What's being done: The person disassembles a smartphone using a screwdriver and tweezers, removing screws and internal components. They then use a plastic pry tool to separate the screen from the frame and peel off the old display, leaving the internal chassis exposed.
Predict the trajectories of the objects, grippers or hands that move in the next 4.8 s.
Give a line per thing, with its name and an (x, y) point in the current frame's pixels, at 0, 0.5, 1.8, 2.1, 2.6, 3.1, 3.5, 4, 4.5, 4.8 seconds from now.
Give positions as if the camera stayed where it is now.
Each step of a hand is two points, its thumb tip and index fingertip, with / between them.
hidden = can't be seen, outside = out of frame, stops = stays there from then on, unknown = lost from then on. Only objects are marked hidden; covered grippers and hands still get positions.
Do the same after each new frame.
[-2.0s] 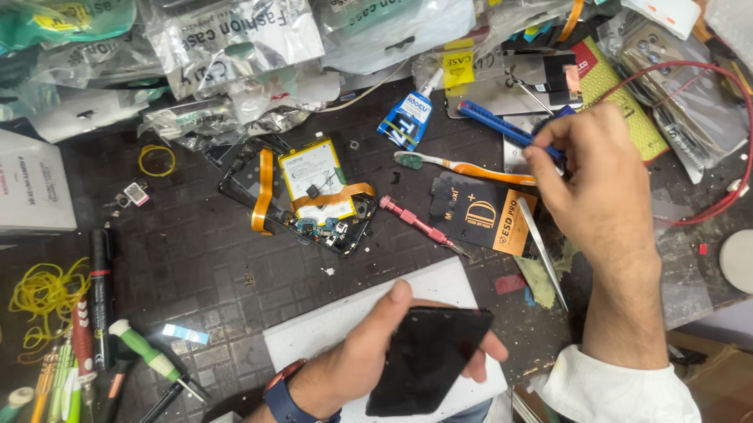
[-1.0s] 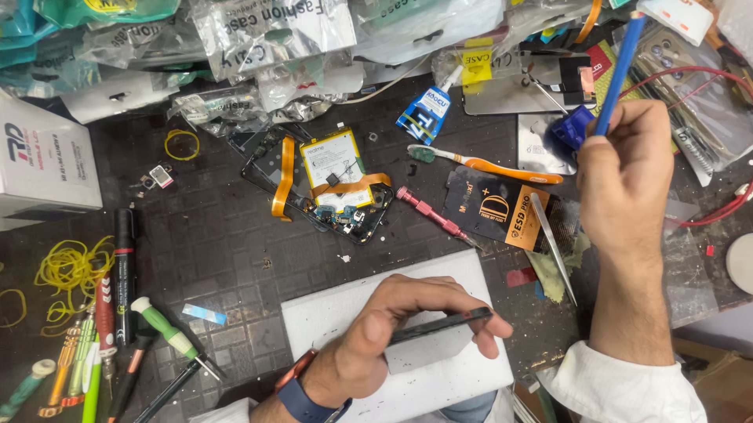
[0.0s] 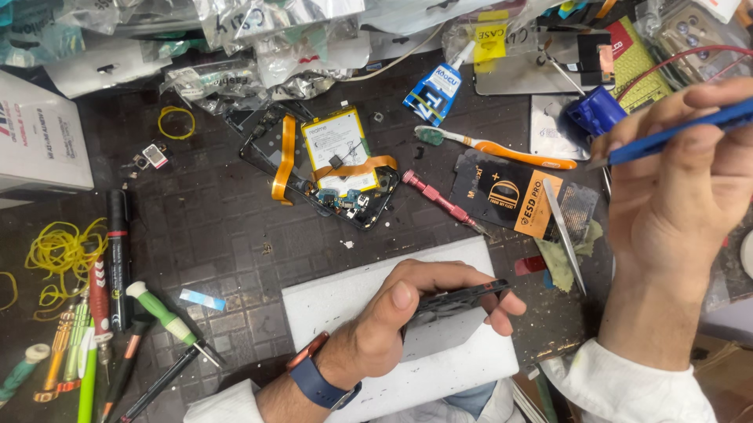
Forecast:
black smartphone screen and frame assembly: (453, 305) (458, 308) (457, 309) (454, 308) (460, 312) (458, 313) (461, 317) (467, 337) (471, 349) (471, 349)
blue utility knife: (682, 133) (650, 273) (651, 317) (637, 362) (634, 306) (633, 327) (645, 347) (647, 288) (644, 371) (640, 372)
left hand: (399, 289)/(502, 300) (402, 293)/(503, 304) (398, 300)/(504, 302) (402, 301)/(509, 300) (406, 306)/(499, 327) (407, 310)/(502, 313) (405, 320)/(508, 311) (407, 340)/(509, 326) (414, 351)/(514, 339) (415, 354)/(513, 334)
right hand: (675, 133)/(663, 131) (643, 288)/(627, 268) (632, 323)/(636, 302) (611, 331)/(623, 318) (609, 317)/(622, 300) (691, 353)/(626, 312) (716, 350)/(657, 332) (699, 314)/(649, 303) outside/(646, 331) (723, 409)/(655, 369)

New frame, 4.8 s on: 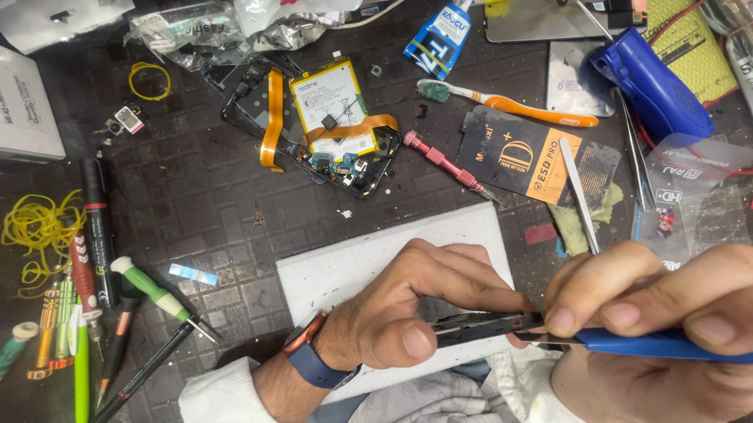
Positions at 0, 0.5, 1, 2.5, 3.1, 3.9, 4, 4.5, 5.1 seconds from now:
black smartphone screen and frame assembly: (482, 328) (481, 328) (486, 336) (483, 356) (488, 362) (507, 378) (505, 378) (488, 381) (506, 398)
blue utility knife: (665, 345) (648, 382) (661, 375) (687, 345) (700, 331) outside (746, 359) outside outside
left hand: (420, 340)/(527, 307) (420, 346)/(520, 305) (436, 357)/(525, 314) (435, 383)/(525, 336) (442, 403)/(531, 346) outside/(522, 336) outside/(507, 326) (553, 418)/outside (564, 413)/outside
right hand: outside/(679, 341) (701, 396)/(650, 349) (651, 380)/(622, 345) (742, 356)/(676, 325) (702, 356)/(641, 342) (654, 360)/(613, 341) (645, 361)/(603, 341) (638, 416)/(616, 384) outside/(611, 394)

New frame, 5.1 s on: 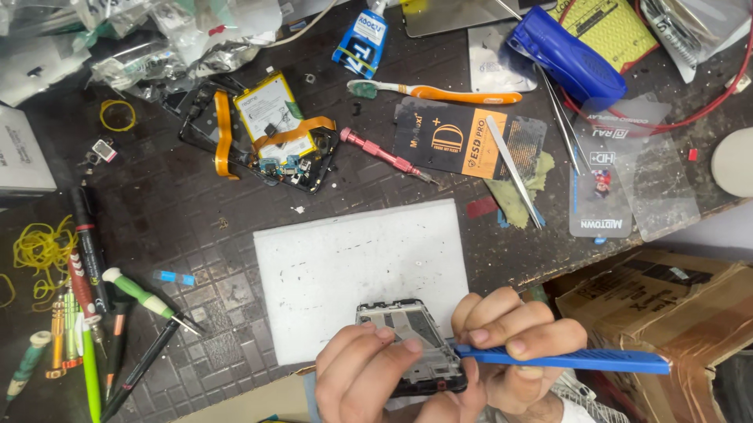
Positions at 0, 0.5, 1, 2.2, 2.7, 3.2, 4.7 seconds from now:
blue utility knife: (565, 358) (542, 337) (582, 337) (619, 173) stops
black and orange ESD Pro plastic card: (467, 140) (467, 140) (467, 140) (474, 147) (736, 45) (607, 396) (567, 394)
left hand: (465, 354)/(434, 401) (462, 356)/(433, 403) (467, 366)/(435, 393) (469, 366)/(439, 387) (444, 350)/(424, 385) (458, 358)/(436, 385) (449, 367)/(434, 383)
right hand: (536, 372)/(523, 340) (523, 346)/(510, 329) (566, 352)/(542, 336) (520, 144)/(544, 127) outside/(709, 127) (591, 370)/(595, 357) (461, 347)/(473, 335)

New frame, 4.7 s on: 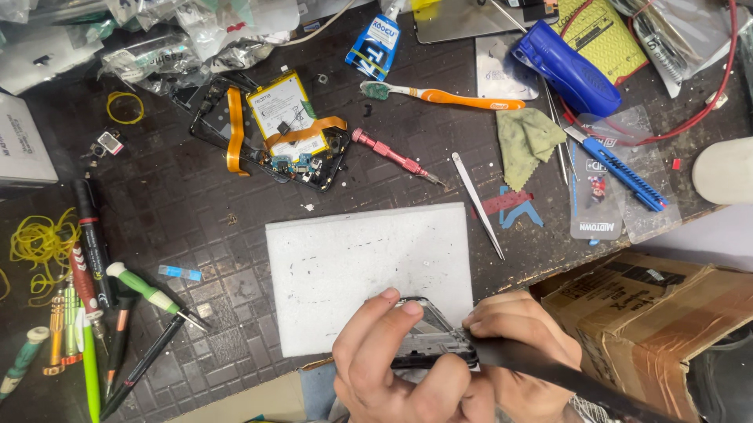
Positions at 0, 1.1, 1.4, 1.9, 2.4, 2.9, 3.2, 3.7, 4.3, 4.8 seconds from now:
black smartphone screen and frame assembly: (429, 337) (428, 328) (427, 328) (432, 332) (445, 338) (455, 333) (461, 330) (464, 320) (382, 297) (376, 284)
black and orange ESD Pro plastic card: (571, 378) (539, 361) (504, 341) (562, 373) (570, 394) (548, 405) (548, 401) (622, 387) (591, 299) (566, 310)
left hand: (461, 353)/(449, 367) (453, 340)/(457, 346) (448, 339)/(450, 351) (488, 356)/(459, 360) (497, 357)/(472, 360) (486, 359)/(461, 341) (495, 355)/(476, 327) (503, 350)/(475, 371) (320, 285)/(287, 282) (324, 280)/(292, 271)
right hand: (469, 336)/(482, 324) (455, 346)/(455, 306) (447, 328)/(449, 301) (492, 343)/(510, 331) (502, 352)/(521, 349) (471, 359)/(502, 356) (468, 344)/(496, 349) (529, 341)/(548, 330) (476, 303)/(481, 294) (471, 284)/(471, 281)

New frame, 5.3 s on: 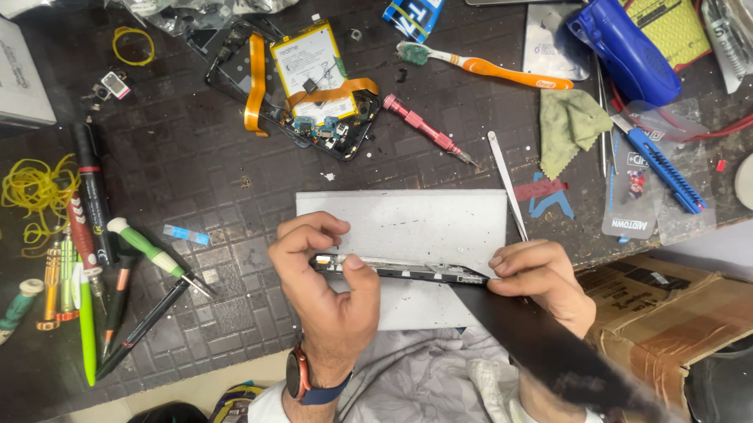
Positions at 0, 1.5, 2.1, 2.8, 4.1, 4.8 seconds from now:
black smartphone screen and frame assembly: (400, 269) (389, 266) (385, 266) (379, 264) (398, 266) (410, 263)
black and orange ESD Pro plastic card: (553, 350) (392, 339) (374, 341) (345, 302) (421, 286) (538, 280)
left hand: (352, 254)/(325, 237) (284, 298)/(355, 226) (301, 295)/(352, 229) (367, 282)/(350, 223) (321, 251)/(347, 234) (320, 245)/(339, 239)
right hand: (479, 292)/(497, 285) (409, 287)/(418, 274) (404, 292)/(415, 276) (396, 292)/(390, 264) (426, 299)/(437, 273) (520, 295)/(520, 281)

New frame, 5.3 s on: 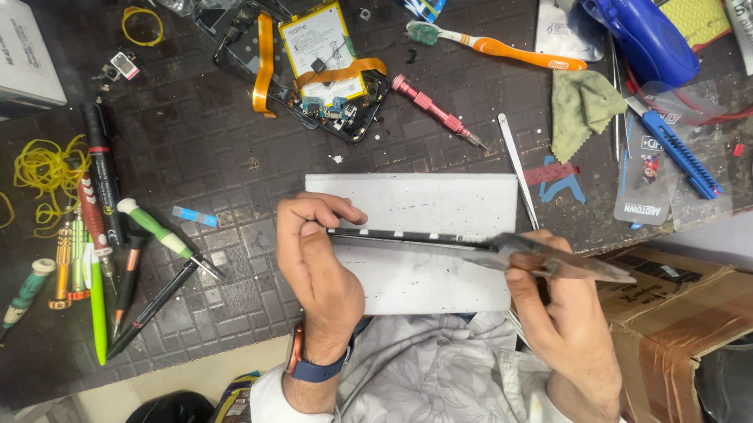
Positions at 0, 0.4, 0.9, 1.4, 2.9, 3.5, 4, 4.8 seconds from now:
black smartphone screen and frame assembly: (412, 239) (409, 246) (485, 257) (460, 291) (461, 276) (465, 276) (357, 269) (348, 247)
black and orange ESD Pro plastic card: (553, 258) (512, 260) (605, 336) (519, 356) (635, 325) (645, 315) (602, 300) (598, 58)
left hand: (312, 224)/(333, 222) (306, 229)/(321, 227) (400, 270)/(388, 253) (439, 343)/(426, 277) (453, 329)/(427, 242) (444, 348)/(415, 237) (438, 308)/(384, 224) (404, 314)/(383, 208)
right hand: (513, 272)/(518, 262) (500, 270)/(515, 259) (568, 250)/(596, 223) (511, 294)/(529, 282) (610, 260)/(606, 244) (600, 246)/(603, 243) (540, 217)/(516, 204) (425, 269)/(424, 203)

